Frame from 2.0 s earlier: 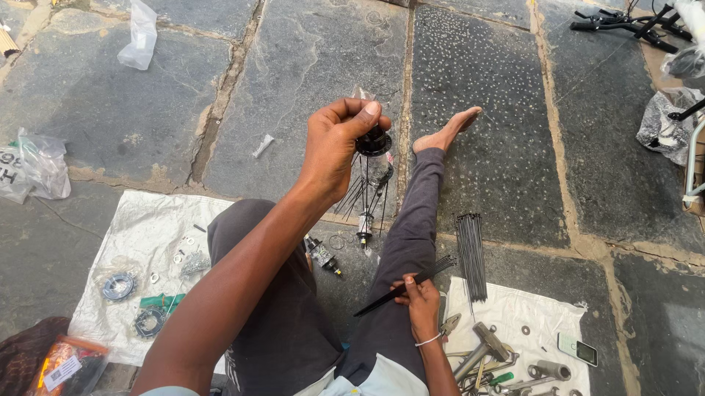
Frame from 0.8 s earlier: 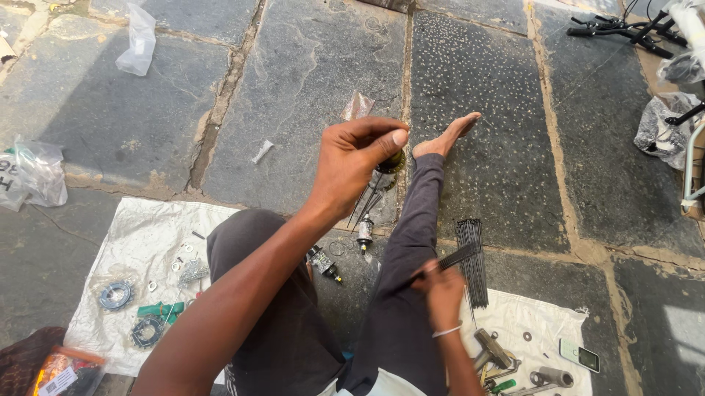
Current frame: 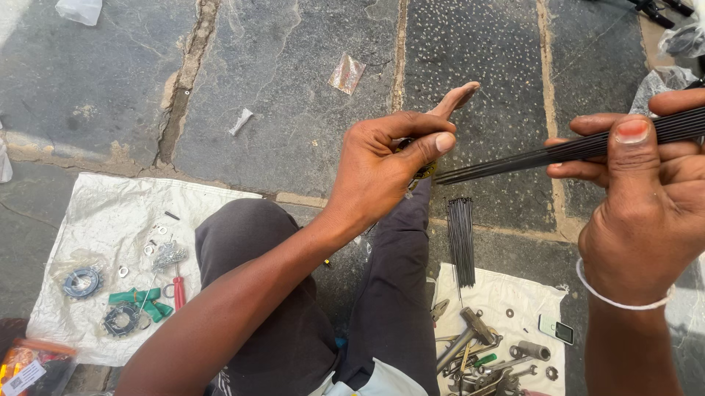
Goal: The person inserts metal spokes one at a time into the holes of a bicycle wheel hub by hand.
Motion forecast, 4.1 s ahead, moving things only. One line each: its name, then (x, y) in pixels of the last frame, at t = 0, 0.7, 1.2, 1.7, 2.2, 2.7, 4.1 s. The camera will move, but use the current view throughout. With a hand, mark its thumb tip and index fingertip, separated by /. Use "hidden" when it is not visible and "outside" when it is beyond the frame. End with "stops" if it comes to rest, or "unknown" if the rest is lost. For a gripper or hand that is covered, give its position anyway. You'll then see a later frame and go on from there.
black bicycle wheel hub with spokes: (419, 167) (433, 175) (435, 176) (437, 177) (433, 170) (436, 173) (430, 167)
bunch of black spokes: (595, 146) (511, 130) (614, 105) (590, 85) (613, 85) (577, 83) (590, 77)
left hand: (445, 145)/(451, 131) (455, 150)/(461, 136) (457, 150)/(464, 137) (460, 157)/(464, 144) (454, 146)/(462, 134) (454, 150)/(463, 141) (445, 141)/(457, 137)
right hand: (634, 123)/(630, 118) (496, 119)/(508, 116) (650, 59)/(642, 60) (595, 42)/(603, 41) (624, 37)/(619, 33) (578, 51)/(587, 52) (591, 18)/(570, 38)

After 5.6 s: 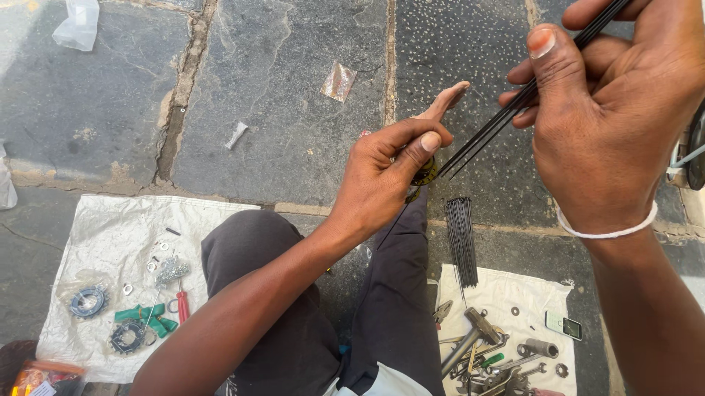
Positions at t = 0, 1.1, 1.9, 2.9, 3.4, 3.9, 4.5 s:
black bicycle wheel hub with spokes: (422, 174) (423, 180) (388, 187) (370, 169) (346, 142) (374, 157) (361, 180)
bunch of black spokes: (548, 77) (505, 95) hidden hidden hidden hidden hidden
left hand: (438, 144)/(450, 138) (437, 154)/(450, 148) (392, 165)/(405, 164) (390, 147)/(398, 139) (354, 105)/(363, 94) (339, 83)/(332, 45) (297, 59)/(330, 104)
right hand: (556, 44)/(574, 36) (481, 77)/(492, 73) (432, 240)/(436, 239) (381, 186)/(397, 157) (365, 200)/(372, 178) (507, 86)/(541, 76) (420, 178)/(424, 144)

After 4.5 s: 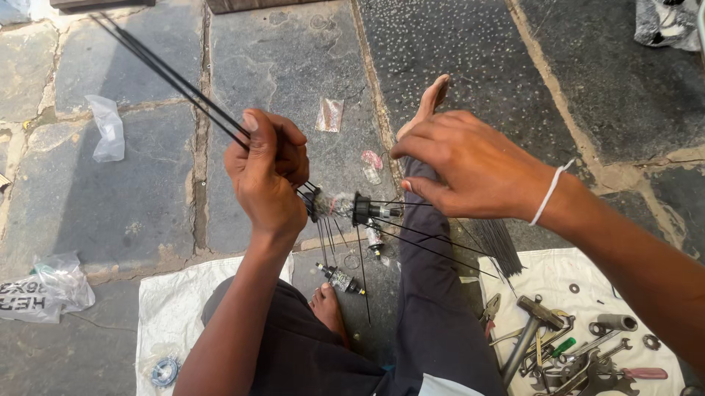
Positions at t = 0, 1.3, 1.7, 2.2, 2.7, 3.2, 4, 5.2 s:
black bicycle wheel hub with spokes: (342, 206) (330, 195) (329, 203) (337, 205) (357, 202) (346, 183) (373, 215) (314, 233)
left hand: (248, 123)/(295, 147) (233, 98)/(292, 132) (234, 101)/(294, 137) (234, 99)/(293, 138) (341, 107)/(355, 131) (284, 81)/(314, 109) (331, 115)/(360, 141) (194, 168)/(243, 223)
right hand: (404, 184)/(399, 152) (376, 188)/(373, 168) (402, 194)/(387, 180) (385, 201)/(383, 193) (413, 101)/(433, 56) (378, 211)/(386, 208) (390, 89)/(380, 87) (476, 214)/(485, 215)

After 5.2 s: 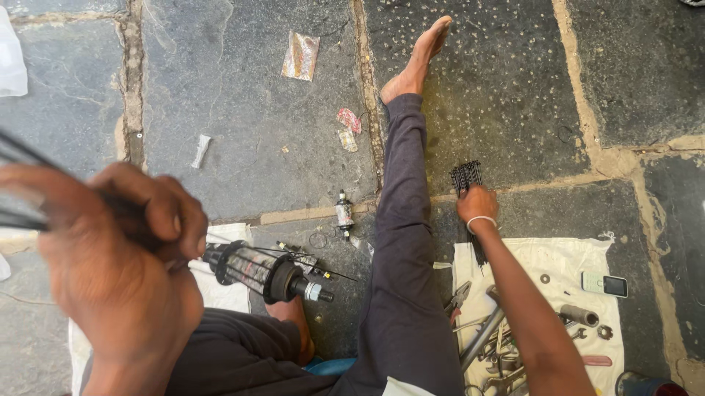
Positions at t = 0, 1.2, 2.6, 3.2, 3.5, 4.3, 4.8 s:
black bicycle wheel hub with spokes: (253, 270) (285, 255) (296, 274) (283, 282) (287, 281) (298, 266) (314, 239)
small bunch of black spokes: hidden (526, 223) (378, 273) (433, 312) (431, 314) (376, 268) (505, 312)
left hand: (29, 197)/(150, 251) (121, 118)/(212, 172) (139, 103)/(225, 177) (84, 116)/(184, 196) (89, 115)/(188, 195) (136, 89)/(222, 156) (108, 95)/(215, 137)
right hand: (460, 187)/(469, 188) (517, 214)/(514, 204) (371, 267)/(372, 248) (455, 326)/(441, 301) (476, 350)/(459, 322) (371, 261)/(359, 230) (583, 291)/(518, 283)

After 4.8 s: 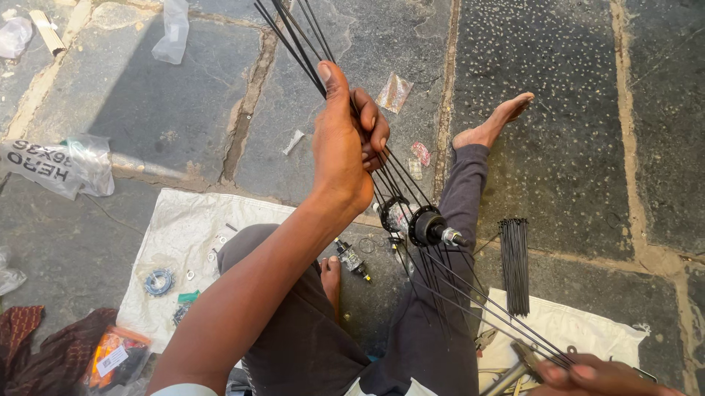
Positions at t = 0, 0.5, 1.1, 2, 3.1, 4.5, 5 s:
black bicycle wheel hub with spokes: (410, 220) (423, 208) (426, 206) (427, 204) (390, 200) (405, 229) (403, 230)
small bunch of black spokes: (545, 350) (531, 320) (492, 262) (549, 312) hidden hidden hidden
left hand: (317, 71)/(362, 122) (317, 70)/(369, 116) (320, 73)/(372, 115) (317, 71)/(371, 112) (257, 110)/(303, 154) (345, 79)/(384, 153) (341, 81)/(375, 158)
right hand: (629, 344)/(562, 326) (550, 323)/(544, 303) (465, 254)/(455, 247) (557, 296)/(567, 287) (539, 238)/(536, 240) (534, 316)/(552, 309) (576, 241)/(586, 212)

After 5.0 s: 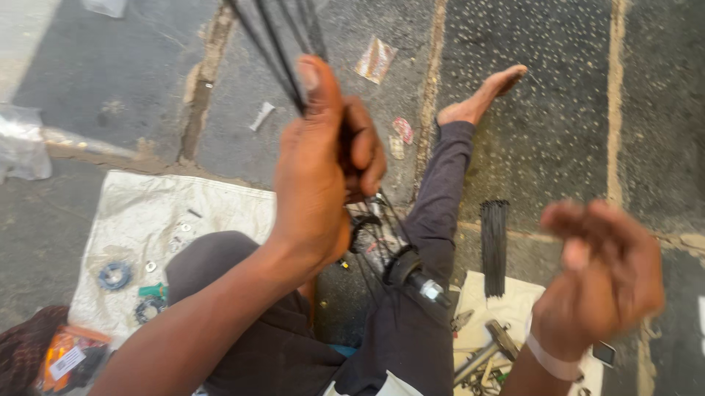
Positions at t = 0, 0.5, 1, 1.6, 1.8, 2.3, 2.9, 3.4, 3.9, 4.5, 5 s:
black bicycle wheel hub with spokes: (383, 251) (362, 253) (364, 241) (363, 202) (369, 194) (388, 196) (379, 188) (377, 190) (373, 201) (375, 215) (323, 261)
few black spokes: hidden hidden hidden (586, 333) (561, 374) (555, 291) (570, 313) (573, 314) hidden hidden hidden
left hand: (305, 65)/(351, 158) (208, 117)/(265, 217) (223, 71)/(278, 169) (224, 17)/(281, 81) (230, 17)/(285, 76) (250, 9)/(305, 72) (252, 11)/(300, 67) (251, 11)/(301, 69) (251, 17)/(299, 77) (253, 8)/(296, 107) (259, 173)/(233, 197)
right hand: (565, 240)/(578, 210) (476, 243)/(484, 240) (485, 235)/(492, 240) (635, 361)/(648, 353) (551, 349)/(584, 345) (502, 276)/(519, 259) (511, 282)/(540, 276) (494, 271)/(521, 263) (604, 315)/(659, 277) (576, 182)/(576, 173) (493, 240)/(499, 242)

